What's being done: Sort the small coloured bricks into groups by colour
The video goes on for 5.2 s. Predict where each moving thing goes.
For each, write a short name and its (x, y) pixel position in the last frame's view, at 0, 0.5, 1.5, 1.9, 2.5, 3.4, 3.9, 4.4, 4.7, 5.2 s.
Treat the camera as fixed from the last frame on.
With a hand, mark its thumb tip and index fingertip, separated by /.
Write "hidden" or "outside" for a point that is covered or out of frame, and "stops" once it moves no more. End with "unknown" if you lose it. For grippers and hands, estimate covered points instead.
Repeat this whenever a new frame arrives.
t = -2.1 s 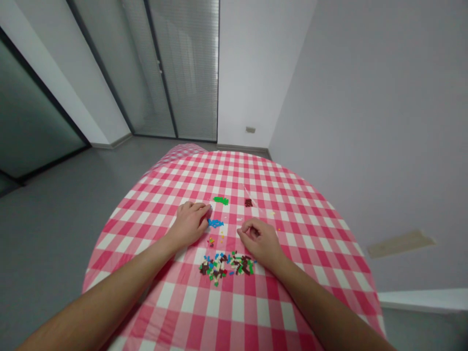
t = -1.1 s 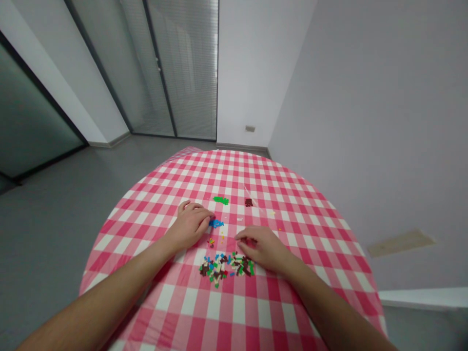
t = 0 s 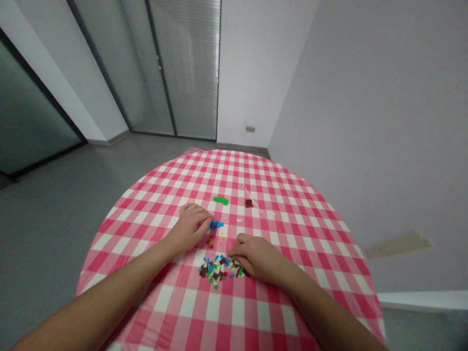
small light green brick: (228, 256) (228, 237) (211, 213) (208, 213) (218, 208) (222, 206) hidden hidden hidden hidden
left hand: (211, 219)/(214, 223) (226, 239)/(227, 237) (209, 212)/(211, 214) (202, 215)/(207, 216) (204, 216)/(218, 209) (213, 218)/(223, 207) (205, 214)/(213, 214) (209, 222)/(216, 224) (221, 236)/(226, 235) (227, 240)/(229, 242)
right hand: (235, 258)/(231, 262) (233, 240)/(230, 240) (234, 233)/(231, 227) (236, 235)/(231, 228) (238, 235)/(232, 233) (248, 260)/(243, 266) (248, 256)/(241, 261) (243, 259)/(238, 262) (239, 243)/(244, 241) (234, 242)/(242, 243)

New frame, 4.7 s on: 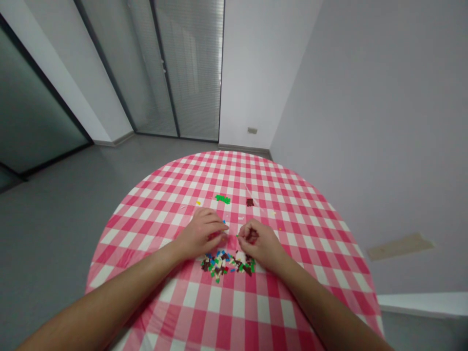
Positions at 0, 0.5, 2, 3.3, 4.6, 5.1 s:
small yellow brick: hidden hidden hidden (233, 231) (194, 206) (194, 207)
left hand: (222, 233)/(228, 232) (229, 236)/(230, 239) (209, 215)/(219, 208) (231, 233)/(234, 234) (192, 206)/(195, 207) (193, 205)/(193, 207)

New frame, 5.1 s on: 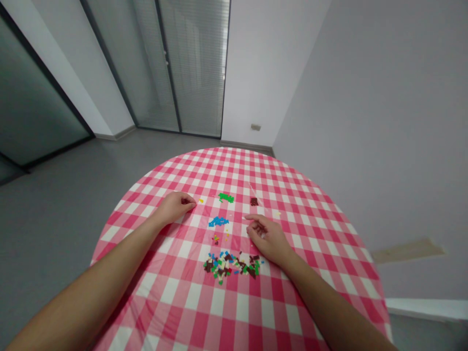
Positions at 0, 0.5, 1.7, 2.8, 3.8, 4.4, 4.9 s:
small yellow brick: (227, 236) (227, 235) (234, 233) (199, 205) hidden hidden hidden
left hand: (196, 204)/(196, 205) (203, 202)/(204, 203) (234, 233)/(234, 235) (197, 204)/(197, 209) (231, 232)/(236, 233) (233, 235)/(234, 238) (231, 234)/(234, 238)
right hand: (250, 228)/(244, 220) (234, 242)/(228, 241) (236, 233)/(242, 229) (232, 238)/(228, 242) (235, 236)/(239, 218) (235, 236)/(237, 220) (240, 230)/(237, 219)

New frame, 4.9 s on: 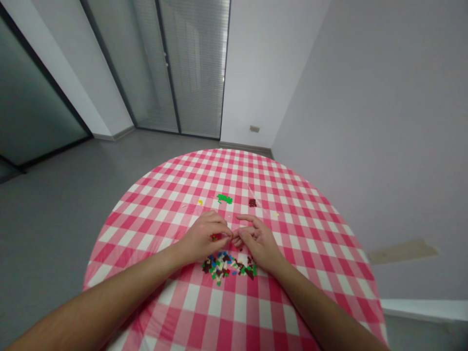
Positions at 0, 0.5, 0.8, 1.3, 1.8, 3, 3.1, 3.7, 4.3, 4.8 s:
small yellow brick: (233, 236) (205, 211) (200, 206) (199, 207) (201, 206) hidden hidden hidden hidden hidden
small yellow brick: hidden hidden hidden hidden hidden (229, 236) (231, 233) (233, 233) (233, 234) (201, 204)
left hand: (229, 236)/(232, 239) (203, 211)/(204, 214) (197, 211)/(198, 211) (195, 211)/(198, 211) (200, 207)/(196, 212) (208, 209)/(203, 215) (212, 214)/(207, 220) (230, 235)/(231, 236) (230, 235)/(232, 238) (200, 205)/(200, 208)
right hand: (238, 231)/(236, 220) (243, 227)/(242, 218) (243, 228)/(242, 218) (243, 227)/(242, 218) (243, 227)/(241, 219) (233, 236)/(230, 240) (234, 233)/(231, 236) (233, 232)/(231, 240) (233, 234)/(233, 241) (240, 226)/(237, 230)

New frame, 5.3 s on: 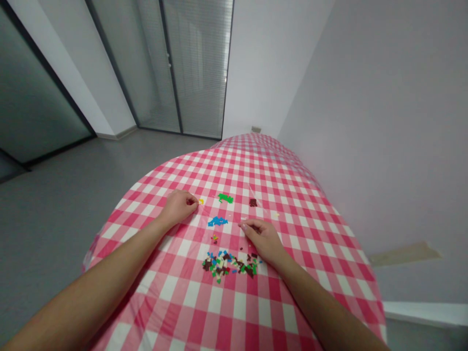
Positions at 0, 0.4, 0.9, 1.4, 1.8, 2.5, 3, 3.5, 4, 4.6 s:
small blue brick: hidden hidden hidden hidden hidden (222, 253) (224, 254) (209, 214) (211, 217) hidden
left hand: (196, 203)/(198, 206) (196, 203)/(198, 205) (195, 203)/(199, 203) (196, 203)/(201, 204) (190, 197)/(193, 196) (221, 251)/(221, 260) (226, 254)/(225, 258) (207, 211)/(208, 215) (205, 216)/(212, 218) (200, 217)/(207, 217)
right hand: (242, 225)/(239, 229) (242, 225)/(239, 228) (242, 225)/(239, 228) (243, 224)/(240, 229) (243, 224)/(240, 230) (238, 238)/(231, 239) (239, 235)/(232, 235) stops

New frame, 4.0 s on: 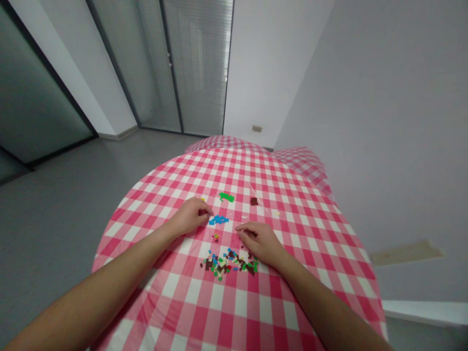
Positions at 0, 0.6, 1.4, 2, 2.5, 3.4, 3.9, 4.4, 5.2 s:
small blue brick: hidden hidden (227, 253) (237, 236) (236, 233) (212, 216) (211, 217) (211, 218) hidden
small blue brick: hidden hidden hidden hidden hidden hidden (233, 254) (235, 254) (237, 237)
left hand: (206, 215)/(213, 216) (201, 215)/(208, 216) (204, 215)/(212, 217) (205, 216)/(213, 218) (217, 220)/(221, 222) (212, 215)/(213, 218) stops
right hand: (241, 233)/(235, 231) (241, 232)/(235, 231) (232, 252)/(227, 254) (241, 240)/(236, 239) (240, 238)/(236, 236) (236, 248)/(233, 249) (233, 248)/(234, 252) (234, 249)/(236, 250) (240, 238)/(238, 239)

